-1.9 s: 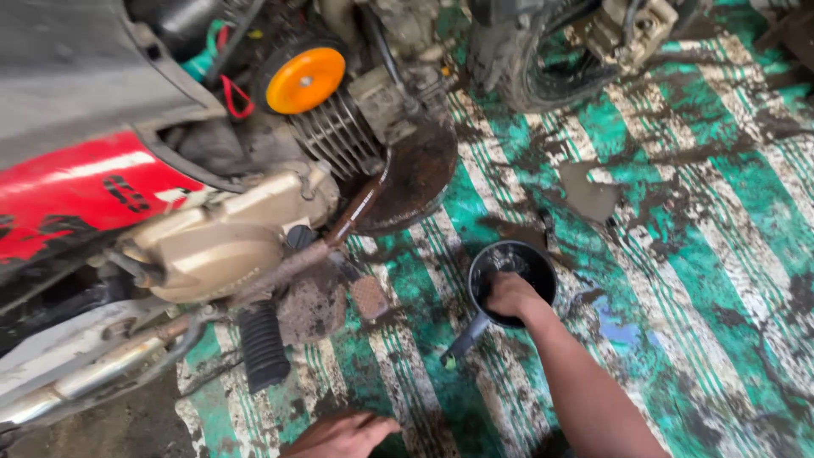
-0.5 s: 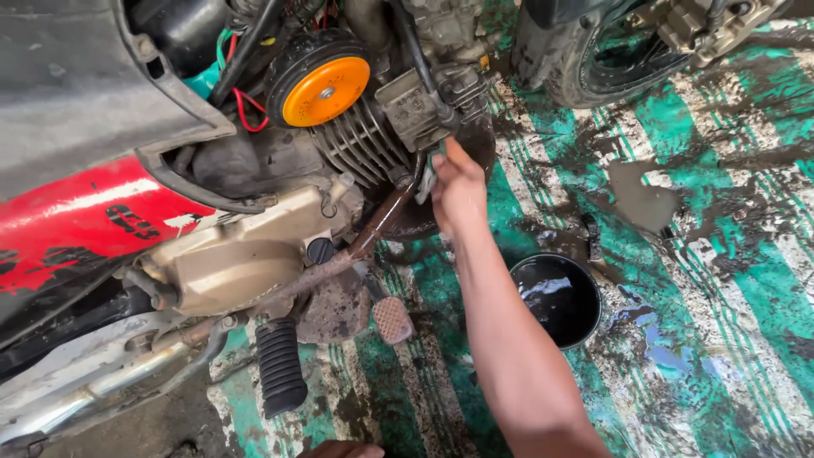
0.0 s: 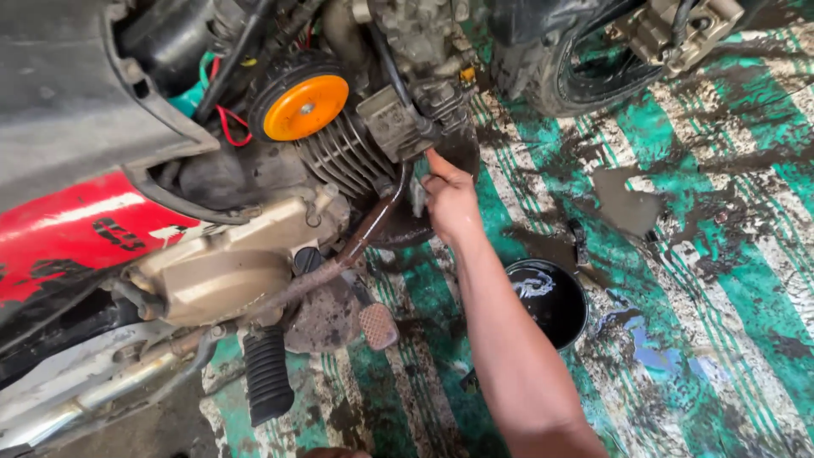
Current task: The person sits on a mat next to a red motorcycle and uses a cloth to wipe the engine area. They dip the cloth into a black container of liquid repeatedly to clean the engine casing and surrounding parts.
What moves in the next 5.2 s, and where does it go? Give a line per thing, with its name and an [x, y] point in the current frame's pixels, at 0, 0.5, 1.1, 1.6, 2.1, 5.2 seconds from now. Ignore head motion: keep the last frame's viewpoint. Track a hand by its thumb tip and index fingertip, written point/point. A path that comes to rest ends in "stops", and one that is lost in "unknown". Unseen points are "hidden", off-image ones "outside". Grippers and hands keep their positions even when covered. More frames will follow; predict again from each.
grey-green cleaning cloth: [418, 188] [418, 176] [421, 179] [438, 180] [447, 183] [439, 175]
left hand: [336, 450]/[377, 441] outside/[373, 449] outside/[357, 442] outside/[356, 436] outside/[350, 443] outside/[357, 453]
right hand: [426, 179]/[424, 155] [416, 146]/[399, 145] [424, 189]/[422, 165] [470, 164]/[446, 169] [461, 203]/[466, 203] [469, 153]/[479, 167]

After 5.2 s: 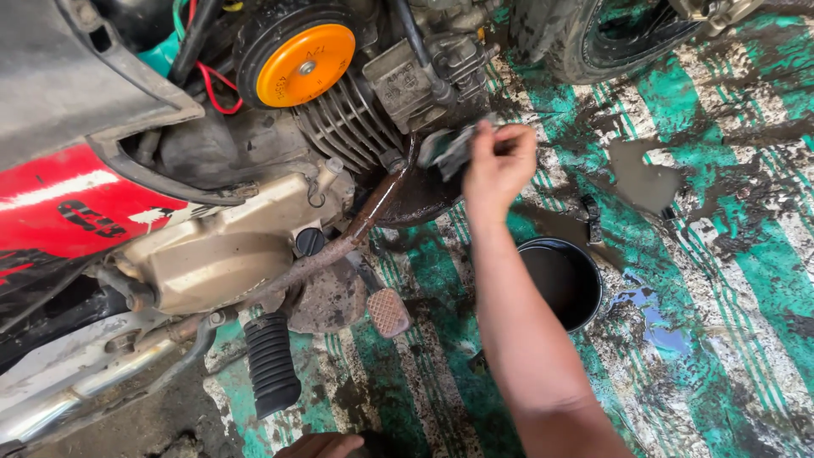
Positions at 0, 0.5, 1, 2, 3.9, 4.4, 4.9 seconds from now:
grey-green cleaning cloth: [452, 148] [417, 151] [428, 146] [538, 264] [428, 150] [467, 134] [448, 148]
left hand: outside/[364, 433] outside/[365, 427] outside/[366, 431] outside/[393, 449] unknown
right hand: [484, 124]/[496, 139] [411, 145]/[427, 140] [416, 137]/[447, 133] [523, 295]/[527, 269] [416, 148]/[443, 138] [475, 121]/[478, 115] [454, 141]/[460, 122]

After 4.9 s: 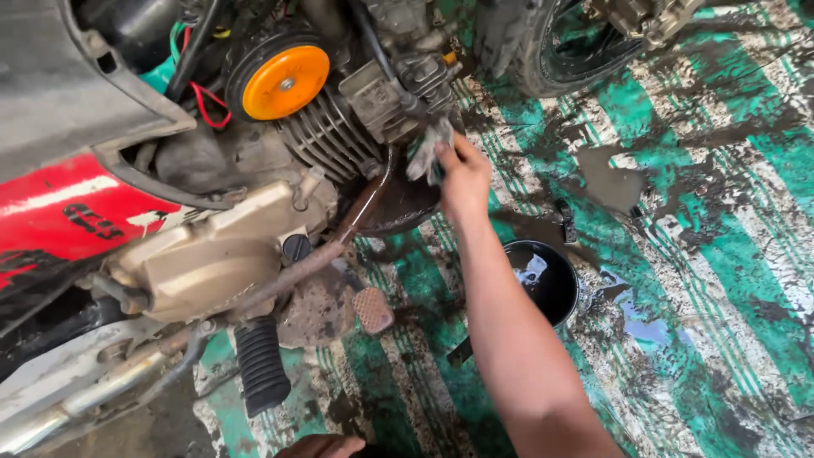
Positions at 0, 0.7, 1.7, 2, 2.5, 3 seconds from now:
grey-green cleaning cloth: [431, 151] [407, 151] [419, 154] [417, 161] [418, 152] [504, 240]
left hand: outside/[367, 436] outside/[365, 436] outside/[361, 435] outside/[363, 442] outside/[378, 442] outside/[392, 451]
right hand: [436, 145]/[441, 127] [411, 136]/[407, 128] [429, 139]/[429, 121] [419, 154]/[420, 133] [418, 141]/[421, 123] [522, 243]/[499, 228]

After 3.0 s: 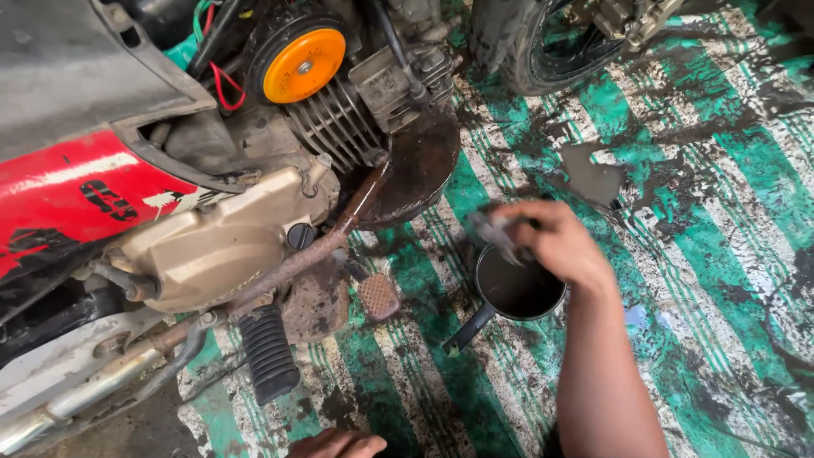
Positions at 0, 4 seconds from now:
grey-green cleaning cloth: [496, 234] [462, 210]
right hand: [514, 237]/[492, 222] [472, 223]/[446, 205]

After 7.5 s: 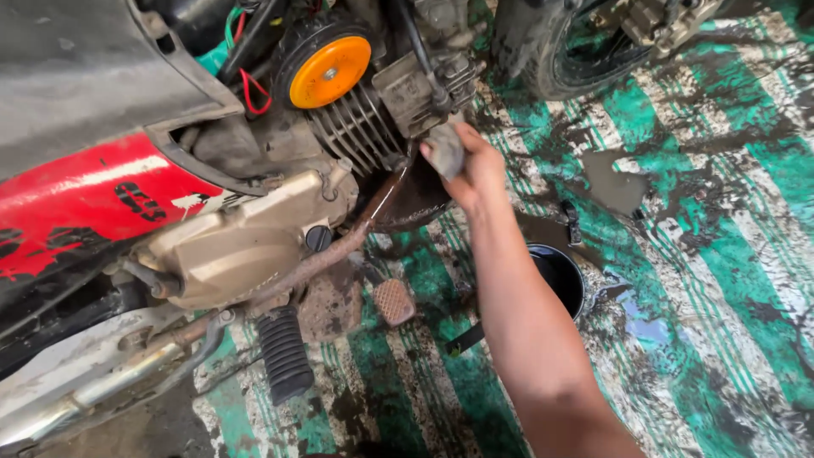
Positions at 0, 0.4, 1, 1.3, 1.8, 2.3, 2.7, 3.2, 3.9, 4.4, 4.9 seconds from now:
grey-green cleaning cloth: [444, 150] [536, 248] [522, 301] [479, 178] [408, 197] [390, 219] [374, 203] [387, 211] [375, 240] [392, 258] [381, 259]
right hand: [457, 128]/[453, 122] [557, 245]/[544, 227] [514, 309]/[512, 274] [500, 170]/[490, 142] [424, 169]/[416, 159] [382, 209]/[394, 208] [386, 224]/[372, 216] [422, 222]/[393, 230] [390, 241]/[380, 238] [399, 252]/[388, 243] [387, 244]/[377, 226]

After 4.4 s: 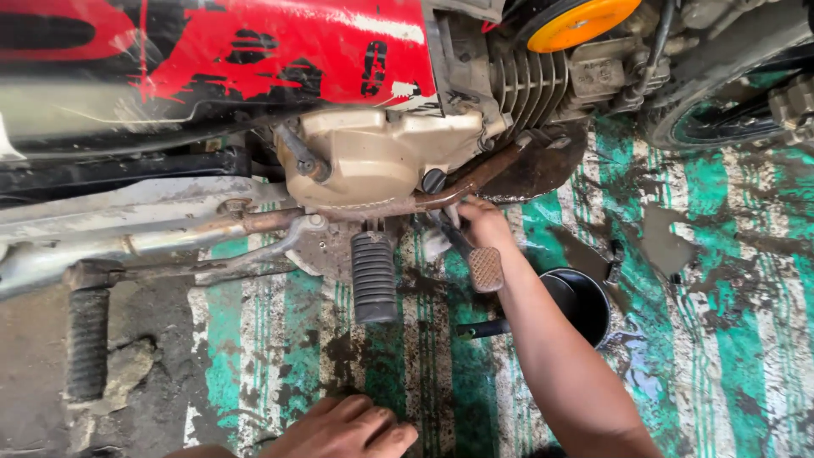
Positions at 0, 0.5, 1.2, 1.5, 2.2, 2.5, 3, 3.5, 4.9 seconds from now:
grey-green cleaning cloth: [441, 229] [439, 225] [487, 207] [455, 214] [475, 206] [472, 220] [458, 214] [504, 175] [545, 291]
left hand: outside/[401, 439] outside/[404, 438] outside/[400, 433] outside/[390, 436] outside/[389, 429] outside/[392, 428] outside/[404, 431] [389, 457]/[397, 428] [409, 440]/[415, 421]
right hand: [449, 226]/[444, 213] [451, 213]/[448, 192] [508, 201]/[507, 192] [491, 174]/[471, 159] [538, 168]/[488, 152] [482, 211]/[475, 192] [483, 181]/[475, 188] [484, 192]/[495, 186] [532, 291]/[536, 284]

